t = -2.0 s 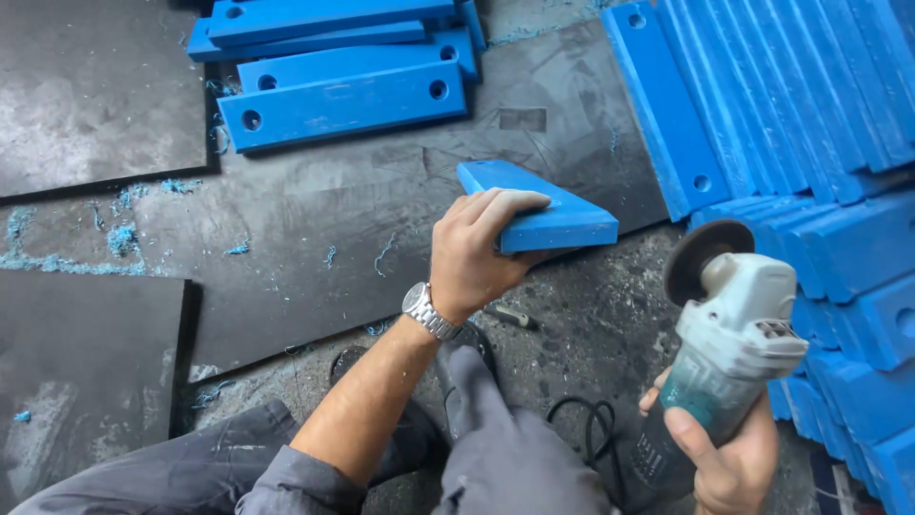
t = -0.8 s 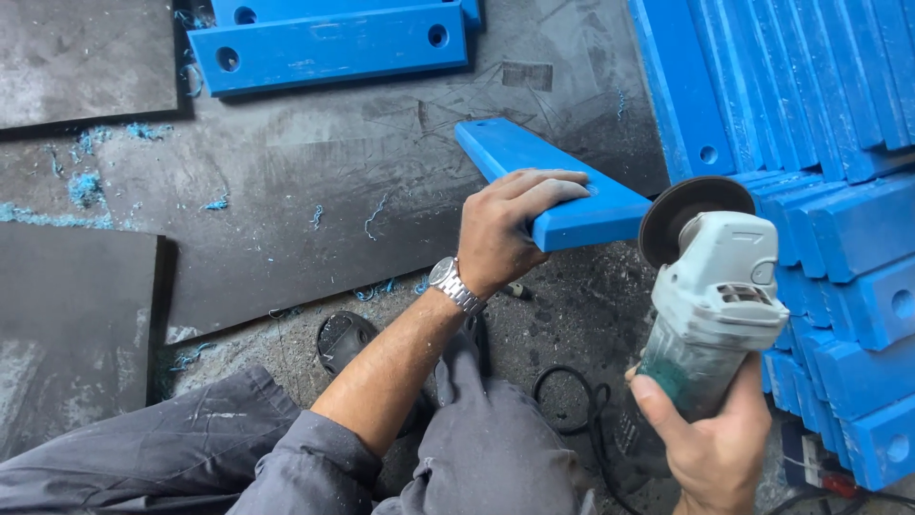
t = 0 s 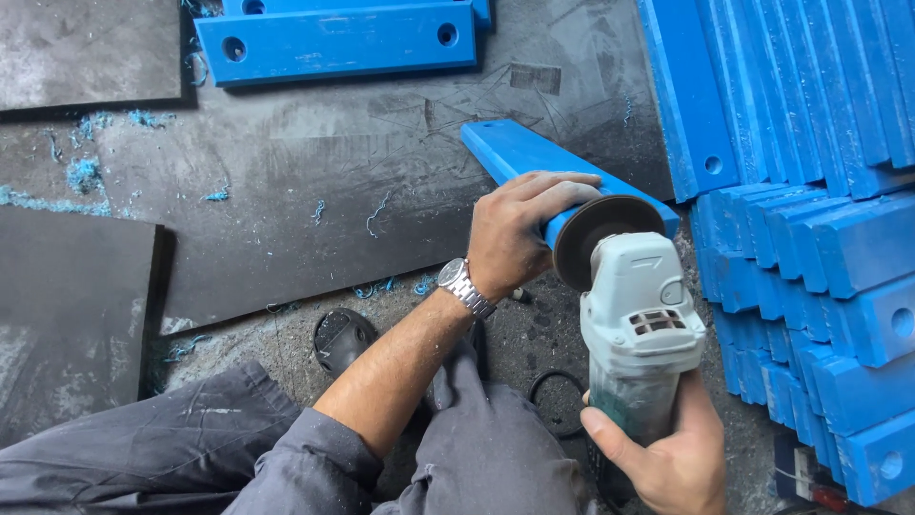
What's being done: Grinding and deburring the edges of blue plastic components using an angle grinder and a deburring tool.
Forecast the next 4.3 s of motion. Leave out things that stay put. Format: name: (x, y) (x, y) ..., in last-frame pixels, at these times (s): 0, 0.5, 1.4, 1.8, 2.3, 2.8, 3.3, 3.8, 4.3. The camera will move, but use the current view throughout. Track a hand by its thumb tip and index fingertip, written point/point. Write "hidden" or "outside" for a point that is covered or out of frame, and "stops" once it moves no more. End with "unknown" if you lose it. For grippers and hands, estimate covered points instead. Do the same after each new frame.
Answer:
angle grinder: (638, 340) (696, 378) (750, 364) (638, 312) (591, 278) (587, 291) (577, 294) (586, 297) (606, 296)
blue plastic plate with two holes: (555, 175) (560, 185) (476, 190) (371, 213) (376, 212) (383, 211) (387, 211) (396, 217) (397, 223)
left hand: (596, 231)/(596, 196) (596, 243)/(602, 206) (450, 237)/(460, 182) (221, 248)/(247, 252) (287, 269)/(249, 243) (292, 266)/(254, 239) (300, 265)/(262, 247) (311, 271)/(271, 252) (294, 260)/(270, 237)
right hand: (595, 415)/(642, 336) (656, 446)/(685, 373) (775, 422)/(730, 368) (655, 355)/(627, 330) (576, 334)/(623, 304) (585, 347)/(610, 312) (574, 341)/(604, 316) (580, 333)/(615, 321) (528, 274)/(526, 271)

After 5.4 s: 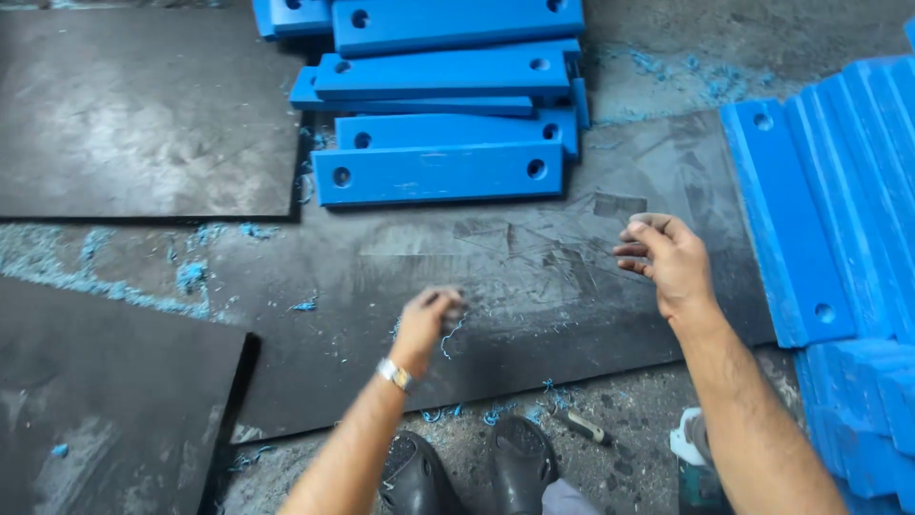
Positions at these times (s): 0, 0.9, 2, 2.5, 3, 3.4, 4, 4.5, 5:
angle grinder: (695, 458) (695, 458) (695, 458) (695, 458) (695, 458) (695, 458) (700, 475) (698, 398) (673, 372)
blue plastic plate with two holes: (786, 217) (737, 246) (580, 361) (497, 342) (489, 323) (500, 309) (505, 343) (502, 338) (499, 336)
left hand: (451, 297)/(461, 293) (517, 374)/(523, 372) (508, 341)/(518, 341) (450, 350)/(457, 363) (494, 358)/(493, 310) (493, 332)/(485, 310) (489, 364)/(484, 348) stops
right hand: (638, 227)/(636, 224) (721, 337)/(782, 317) (651, 483)/(658, 401) (581, 419)/(558, 324) (594, 363)/(566, 311) (578, 494)/(587, 468) (676, 505)/(721, 510) (711, 446)/(676, 406) (653, 393)/(667, 387)

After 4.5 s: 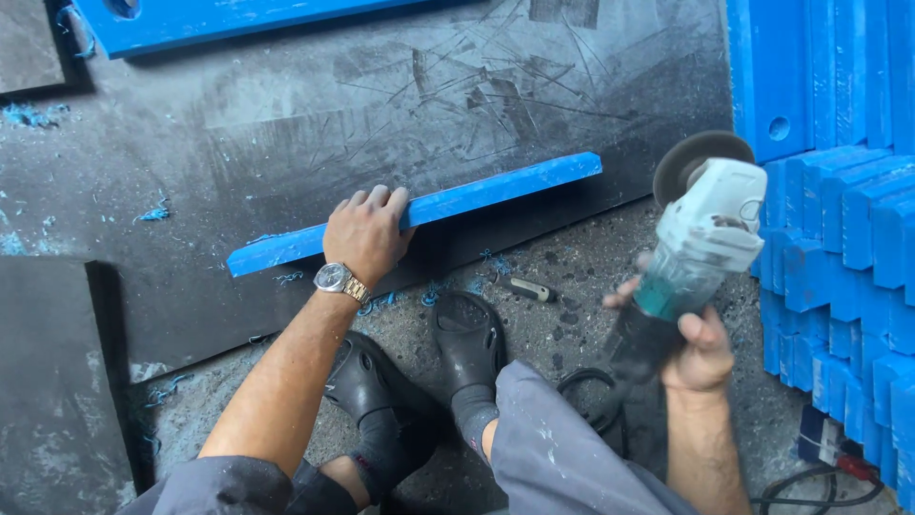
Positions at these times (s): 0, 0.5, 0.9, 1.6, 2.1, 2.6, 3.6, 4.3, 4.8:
angle grinder: (686, 265) (647, 220) (648, 222) (644, 219) (600, 215) (589, 225) (669, 218) (631, 224) (522, 247)
blue plastic plate with two holes: (422, 210) (420, 207) (422, 207) (422, 207) (423, 205) (425, 204) (497, 195) (511, 192) (530, 180)
left hand: (412, 226)/(399, 207) (411, 220)/(400, 202) (411, 220)/(398, 203) (411, 221)/(400, 204) (402, 214)/(400, 199) (402, 214)/(399, 200) (381, 240)/(371, 223) (381, 235)/(378, 220) (382, 225)/(384, 212)
right hand: (693, 320)/(646, 260) (618, 244)/(632, 230) (616, 243)/(637, 226) (614, 241)/(635, 227) (573, 256)/(607, 232) (569, 265)/(597, 238) (636, 252)/(660, 218) (599, 262)/(626, 225) (516, 293)/(546, 232)

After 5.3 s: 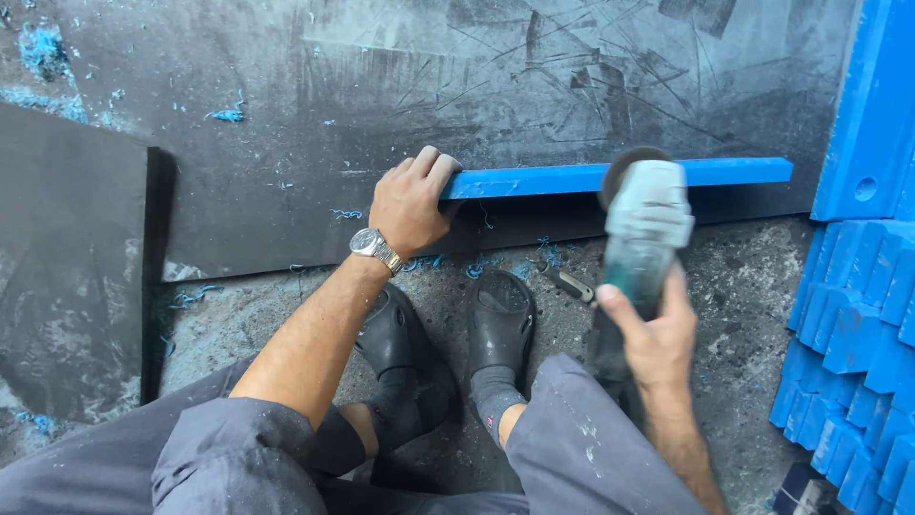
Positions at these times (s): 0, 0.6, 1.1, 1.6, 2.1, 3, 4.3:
angle grinder: (640, 250) (694, 259) (577, 248) (507, 250) (582, 260) (493, 258) (718, 270)
left hand: (460, 200)/(454, 171) (458, 198)/(457, 171) (448, 195)/(441, 165) (446, 200)/(445, 169) (443, 203)/(441, 171) (440, 201)/(440, 169) (465, 203)/(464, 179)
right hand: (611, 288)/(649, 246) (650, 289)/(682, 254) (549, 300)/(588, 240) (496, 310)/(536, 236) (556, 309)/(595, 249) (493, 328)/(514, 245) (705, 302)/(711, 261)

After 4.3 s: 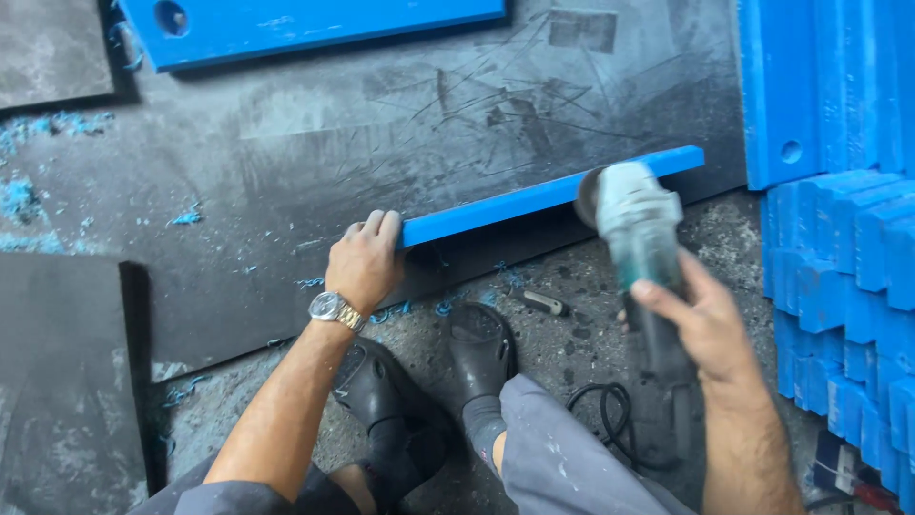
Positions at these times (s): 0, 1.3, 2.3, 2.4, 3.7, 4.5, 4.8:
angle grinder: (643, 257) (877, 497) outside outside outside outside outside
blue plastic plate with two holes: (532, 199) (889, 475) (773, 380) (768, 381) (822, 435) (780, 412) (740, 368)
left hand: (404, 249)/(397, 227) (889, 504)/outside (736, 429)/(886, 450) (744, 433)/(887, 449) (818, 514)/outside (754, 465)/(905, 499) (750, 458)/(861, 466)
right hand: (636, 292)/(640, 250) outside/(813, 475) outside outside outside outside outside

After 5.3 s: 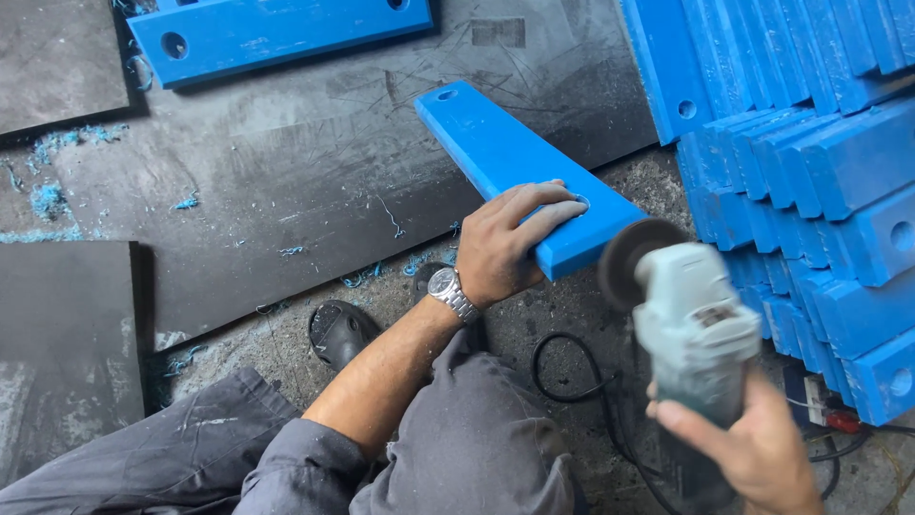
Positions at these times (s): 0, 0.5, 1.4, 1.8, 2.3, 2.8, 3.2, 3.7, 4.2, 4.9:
angle grinder: (693, 351) (692, 339) (573, 222) (589, 202) (586, 199) (494, 214) (600, 200) (573, 206) (529, 207) (528, 213)
blue plastic plate with two holes: (522, 172) (509, 124) (418, 201) (433, 208) (434, 210) (434, 212) (436, 215) (478, 197) (500, 183) (497, 181)
left hand: (562, 255)/(580, 201) (466, 136)/(467, 92) (446, 199)/(439, 179) (406, 225)/(390, 212) (408, 226)/(396, 213) (403, 231)/(394, 213) (404, 235)/(390, 221) (393, 241)/(384, 225) (417, 228)/(413, 210) (397, 237)/(398, 213)
right hand: (667, 415)/(678, 354) (685, 359)/(664, 340) (557, 241)/(566, 228) (569, 216)/(583, 207) (564, 209)/(582, 203) (484, 241)/(512, 225) (579, 207)/(590, 208) (552, 219)/(565, 214) (511, 225)/(534, 212) (509, 233)/(529, 220)

